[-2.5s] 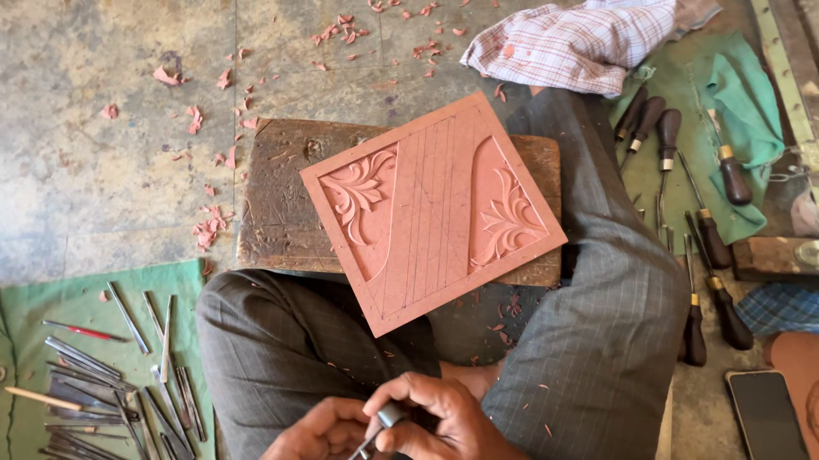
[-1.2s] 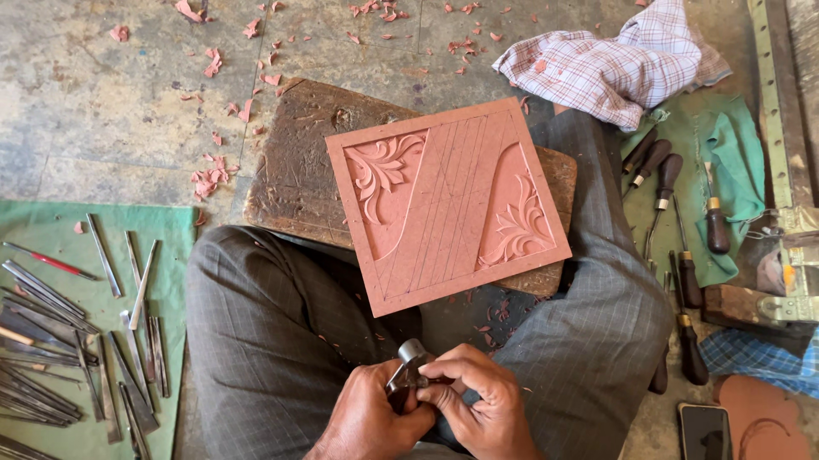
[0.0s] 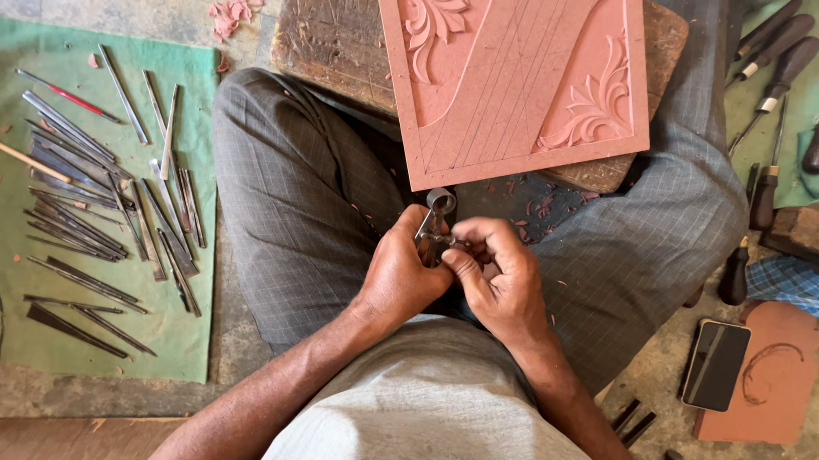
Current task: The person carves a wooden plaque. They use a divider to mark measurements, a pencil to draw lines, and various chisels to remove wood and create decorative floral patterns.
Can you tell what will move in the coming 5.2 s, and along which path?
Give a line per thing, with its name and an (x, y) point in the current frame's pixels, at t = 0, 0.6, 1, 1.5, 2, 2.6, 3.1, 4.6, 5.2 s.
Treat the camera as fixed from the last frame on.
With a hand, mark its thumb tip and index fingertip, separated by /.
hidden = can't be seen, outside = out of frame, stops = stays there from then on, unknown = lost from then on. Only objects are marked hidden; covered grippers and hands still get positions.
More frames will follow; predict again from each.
metal spring divider: (431, 234) (428, 227) (431, 228) (432, 228) (433, 227) (436, 225) (437, 215) (460, 208) outside
left hand: (456, 258)/(441, 232) (447, 244)/(436, 229) (452, 251)/(440, 226) (453, 252)/(440, 228) (455, 248)/(441, 229) (460, 246)/(450, 229) (461, 238)/(453, 216) (494, 228)/(476, 218) (549, 23)/(544, 11)
right hand: (450, 248)/(455, 232) (449, 235)/(449, 225) (453, 230)/(447, 226) (451, 230)/(444, 228) (447, 233)/(442, 239) (451, 225)/(450, 231) (451, 219)/(449, 226) (474, 206)/(477, 222) outside

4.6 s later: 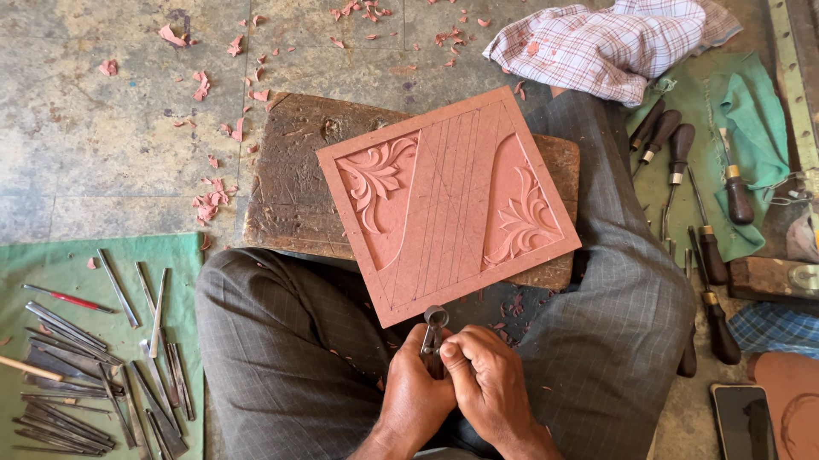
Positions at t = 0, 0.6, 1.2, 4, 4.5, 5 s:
metal spring divider: (431, 342) (470, 148) (479, 185) (484, 251) (473, 142) (470, 142)
left hand: (468, 355)/(450, 346) (464, 179)/(458, 169) (464, 224)/(488, 228) (475, 280)/(492, 275) (472, 166)/(467, 143) (470, 174)/(462, 159)
right hand: (442, 341)/(450, 353) (478, 148)/(477, 154) (502, 182)/(498, 174) unknown

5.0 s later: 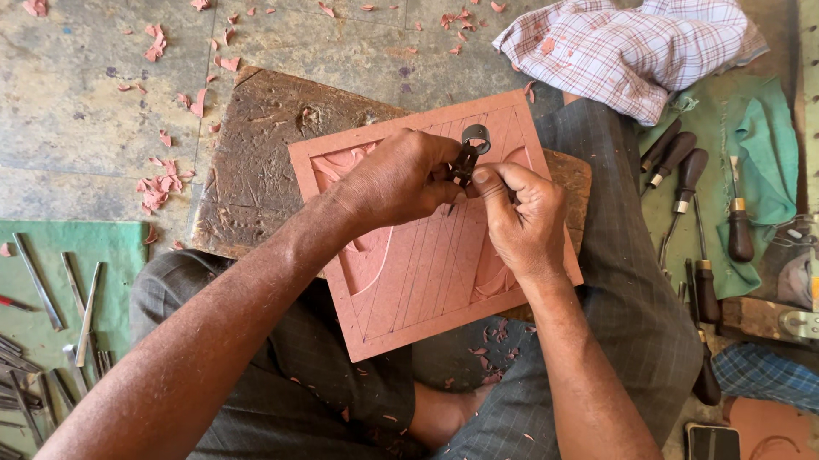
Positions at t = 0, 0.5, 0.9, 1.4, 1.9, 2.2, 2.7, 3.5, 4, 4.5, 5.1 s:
metal spring divider: (466, 162) (466, 164) (466, 166) (463, 177) (464, 178) (478, 190) (468, 262) (455, 155) (464, 171) stops
left hand: (462, 197)/(454, 178) (457, 193)/(454, 179) (458, 194)/(455, 182) (459, 202)/(457, 190) (460, 203)/(459, 190) (462, 222)/(468, 214) (440, 303)/(454, 299) (450, 190)/(452, 167) (449, 192)/(454, 172) (450, 193)/(454, 178) (449, 197)/(454, 182)
right hand: (476, 169)/(474, 176) (476, 170)/(472, 176) (475, 172)/(472, 178) (472, 186)/(470, 186) (466, 192)/(475, 178) (485, 201)/(493, 190) (494, 262)/(487, 269) (523, 198)/(521, 179) (490, 189)/(510, 148) (490, 193)/(501, 159) (475, 191)/(478, 174)

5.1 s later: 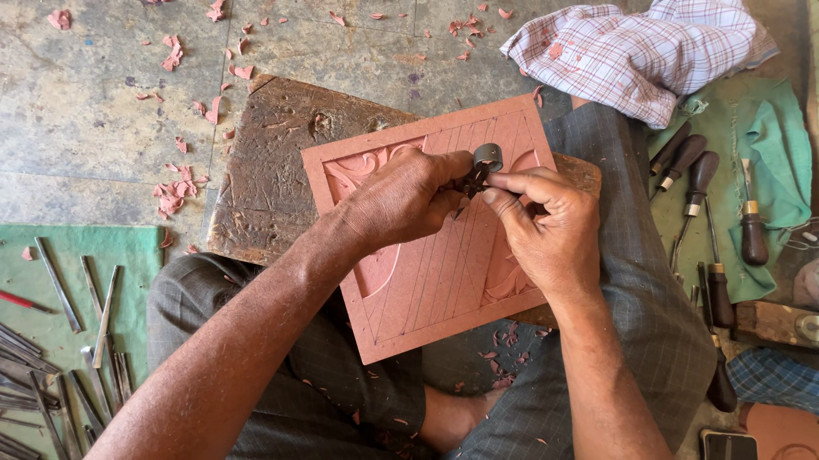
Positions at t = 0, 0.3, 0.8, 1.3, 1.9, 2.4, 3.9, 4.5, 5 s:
metal spring divider: (475, 179) (493, 187) (515, 194) (488, 176) (474, 174) (471, 174) (469, 188) hidden hidden
left hand: (460, 199)/(466, 183) (476, 215)/(482, 209) (483, 232)/(492, 229) (479, 207)/(481, 184) (464, 196)/(458, 168) (463, 196)/(458, 171) (458, 204)/(452, 187) (443, 213)/(458, 210) (447, 213)/(472, 210)
right hand: (486, 192)/(490, 176) (509, 192)/(518, 177) (538, 192)/(538, 189) (522, 189)/(524, 170) (534, 202)/(540, 179) (534, 204)/(539, 184) (543, 185)/(547, 166) (416, 100)/(454, 159) (425, 108)/(467, 170)

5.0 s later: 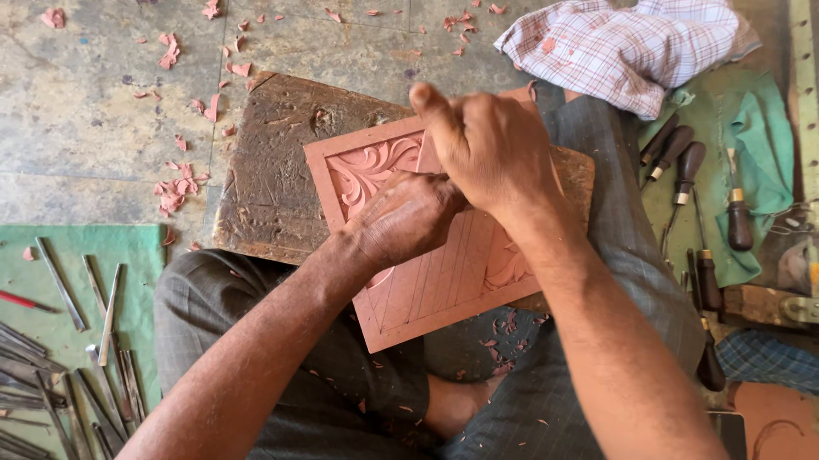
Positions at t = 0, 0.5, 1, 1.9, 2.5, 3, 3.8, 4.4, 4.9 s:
metal spring divider: hidden (486, 198) (469, 203) (498, 191) (486, 183) (514, 208) (503, 227) (488, 234) (512, 202)
left hand: (444, 204)/(469, 200) (428, 177)/(434, 169) (198, 106)/(189, 103) (115, 98)/(106, 98) (83, 79)/(85, 94) (77, 82)/(75, 91) (86, 87)/(80, 90) (81, 86)/(78, 87) (102, 90)/(97, 92)
right hand: (423, 101)/(464, 161) (468, 197)/(504, 197) (485, 198)/(511, 192) (492, 191)/(542, 197) (483, 184)/(524, 180) (500, 196)/(521, 228) (477, 221)/(495, 244) (465, 223)/(485, 237) (506, 218)/(519, 195)

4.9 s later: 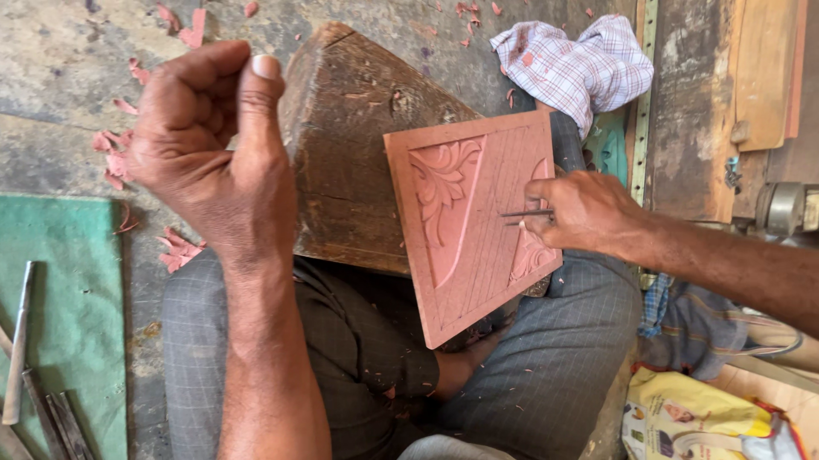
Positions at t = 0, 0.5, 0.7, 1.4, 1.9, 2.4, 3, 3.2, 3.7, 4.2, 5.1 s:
metal spring divider: (537, 215) (541, 247) (539, 248) (530, 217) (529, 211) (538, 213) (533, 217) (531, 218) (526, 222) (521, 211) (518, 210)
left hand: (261, 58)/(246, 57) (280, 71)/(262, 65) (277, 72)/(259, 67) (288, 74)/(271, 70) (291, 74)/(274, 72) (293, 70)/(277, 71) (295, 74)/(282, 75) (292, 77)/(283, 79) (385, 107)/(386, 112) (514, 273)/(514, 214) (514, 279)/(508, 214)
right hand: (534, 228)/(540, 209) (518, 235)/(530, 247) (516, 238)/(528, 249) (536, 227)/(529, 205) (539, 214)/(513, 178) (526, 225)/(534, 194) (526, 193)/(529, 199) (517, 205)/(532, 212) (542, 253)/(531, 224) (557, 228)/(531, 203) (544, 227)/(527, 209)

